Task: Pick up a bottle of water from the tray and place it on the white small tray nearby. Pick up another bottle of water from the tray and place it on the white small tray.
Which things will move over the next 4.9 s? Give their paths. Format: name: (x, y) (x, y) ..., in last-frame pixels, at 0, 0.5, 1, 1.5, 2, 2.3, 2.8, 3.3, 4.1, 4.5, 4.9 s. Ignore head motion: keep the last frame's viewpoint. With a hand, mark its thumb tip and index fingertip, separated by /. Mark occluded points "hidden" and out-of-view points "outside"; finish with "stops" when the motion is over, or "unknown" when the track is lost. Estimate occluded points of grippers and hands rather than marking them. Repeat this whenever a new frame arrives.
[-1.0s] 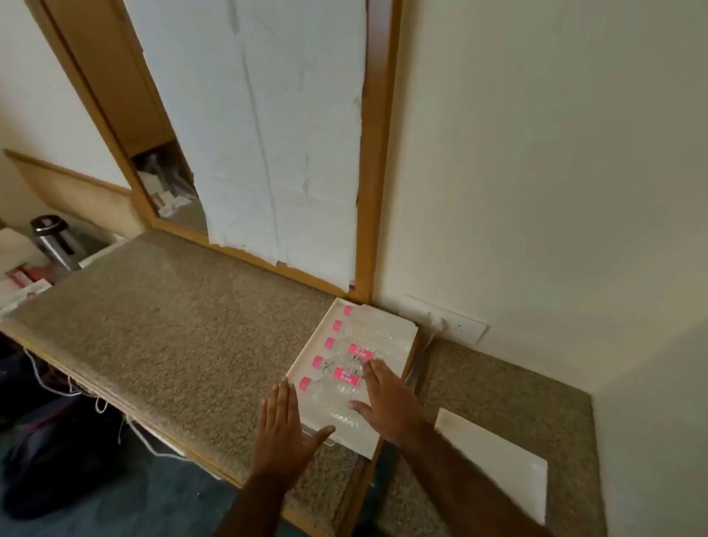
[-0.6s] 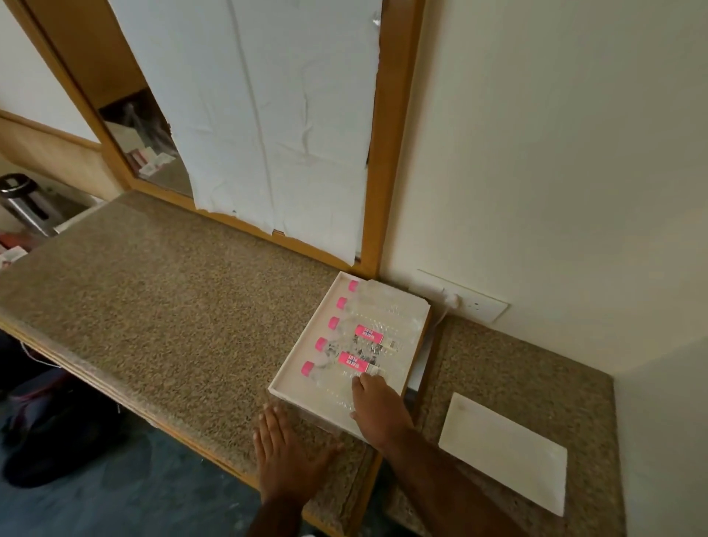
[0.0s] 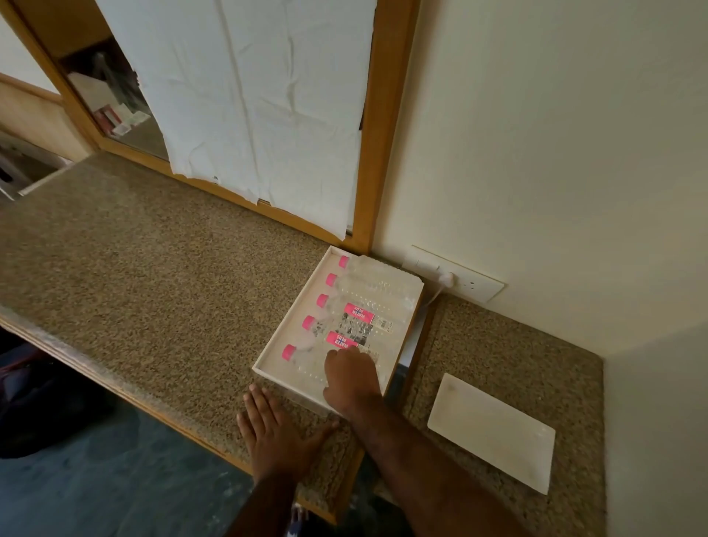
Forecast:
clear water bottle with pink cap: (323, 370) (329, 355) (432, 345) (557, 387) (571, 432) (559, 438) (548, 445) (546, 442) (553, 448) stops
left hand: (334, 420)/(265, 393) (324, 424)/(254, 388) (375, 413)/(320, 332) (494, 467)/(454, 362) (488, 499)/(433, 405) (483, 490)/(429, 408) (476, 497)/(425, 414) (477, 498)/(426, 416) (487, 468)/(436, 379) (461, 368)/(420, 288) (366, 331)/(306, 267)
right hand: (330, 385)/(338, 366) (326, 378)/(349, 348) (420, 372)/(440, 332) (547, 412)/(568, 373) (561, 455)/(578, 422) (550, 461)/(565, 424) (538, 462)/(553, 427) (541, 464)/(555, 429) (546, 417)/(602, 350) (488, 339)/(539, 268) (380, 321)/(416, 257)

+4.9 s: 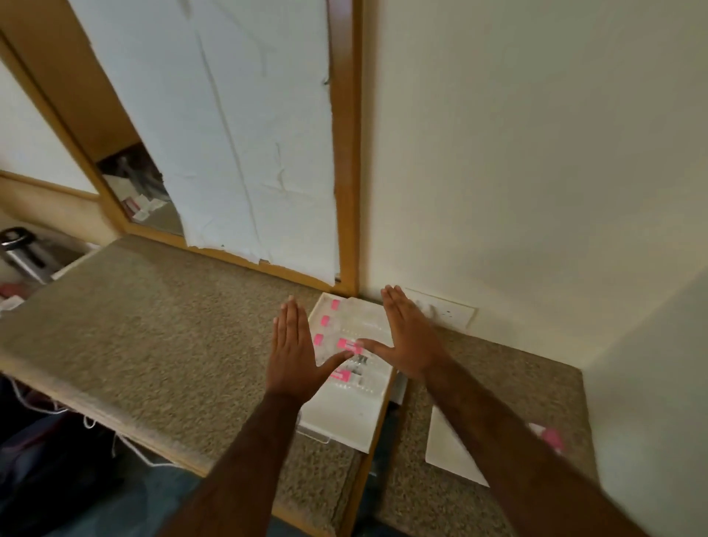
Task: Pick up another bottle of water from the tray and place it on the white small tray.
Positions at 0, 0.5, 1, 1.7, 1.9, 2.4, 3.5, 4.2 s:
water bottle with pink cap and pink label: (344, 376) (344, 376) (333, 375) (329, 364) (343, 353) (439, 368) (469, 423) (470, 423)
left hand: (350, 351)/(299, 305) (311, 425)/(252, 391) (320, 438)/(258, 410) (312, 424)/(252, 389) (333, 408)/(273, 360) (414, 426)/(362, 348) (463, 517)/(422, 431) (463, 522)/(423, 439)
right hand: (359, 338)/(386, 288) (334, 385)/(348, 347) (332, 389)/(342, 362) (321, 384)/(339, 353) (335, 374)/(355, 346) (433, 388)/(443, 357) (465, 442)/(471, 409) (464, 444)/(474, 408)

